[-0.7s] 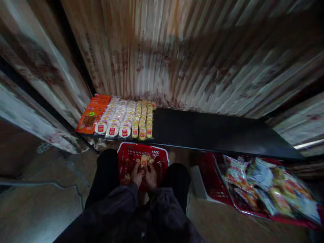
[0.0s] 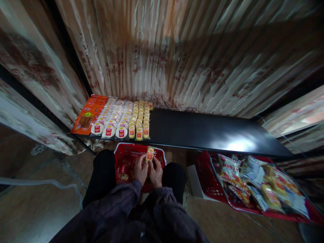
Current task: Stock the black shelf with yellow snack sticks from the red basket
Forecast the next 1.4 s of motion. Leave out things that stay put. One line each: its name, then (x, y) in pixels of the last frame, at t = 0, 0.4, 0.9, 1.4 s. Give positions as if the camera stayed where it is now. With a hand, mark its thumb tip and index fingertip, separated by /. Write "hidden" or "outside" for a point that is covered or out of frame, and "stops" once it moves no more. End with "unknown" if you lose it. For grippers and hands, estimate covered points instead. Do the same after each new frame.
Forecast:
yellow snack stick packet: (150, 154) (155, 148) (159, 137) (160, 128)
left hand: (145, 164)/(147, 156) (150, 157)/(153, 150) (154, 147)/(156, 139) (157, 137)/(159, 132)
right hand: (151, 161)/(152, 157) (155, 155)/(156, 150) (160, 143)/(160, 140) (161, 133)/(161, 130)

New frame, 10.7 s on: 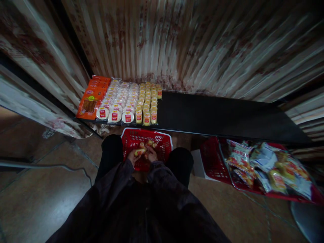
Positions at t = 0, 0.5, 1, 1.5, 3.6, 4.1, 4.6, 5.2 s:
yellow snack stick packet: (140, 152) (143, 150) (142, 151) (143, 149) (143, 149) (144, 149) (146, 150) (151, 148)
left hand: (136, 150)/(138, 149) (138, 151)/(140, 153) (141, 152)/(140, 151) (143, 154)/(142, 153) (140, 152)/(141, 151) (141, 153)/(141, 151) (142, 154)/(143, 152) (147, 153)/(148, 150)

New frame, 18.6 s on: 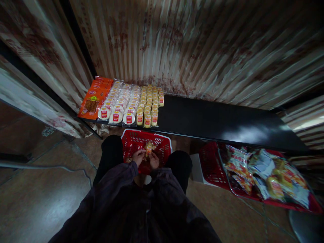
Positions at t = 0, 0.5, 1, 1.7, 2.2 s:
yellow snack stick packet: (149, 149) (153, 149) (161, 141) (169, 125) (169, 118)
left hand: (146, 153)/(146, 152) (148, 152)/(150, 150) (154, 147)/(158, 144) (161, 133)/(165, 129) (165, 128)/(167, 122)
right hand: (149, 152)/(147, 152) (153, 152)/(152, 150) (161, 146)/(161, 143) (170, 130)/(169, 127) (170, 123)/(170, 120)

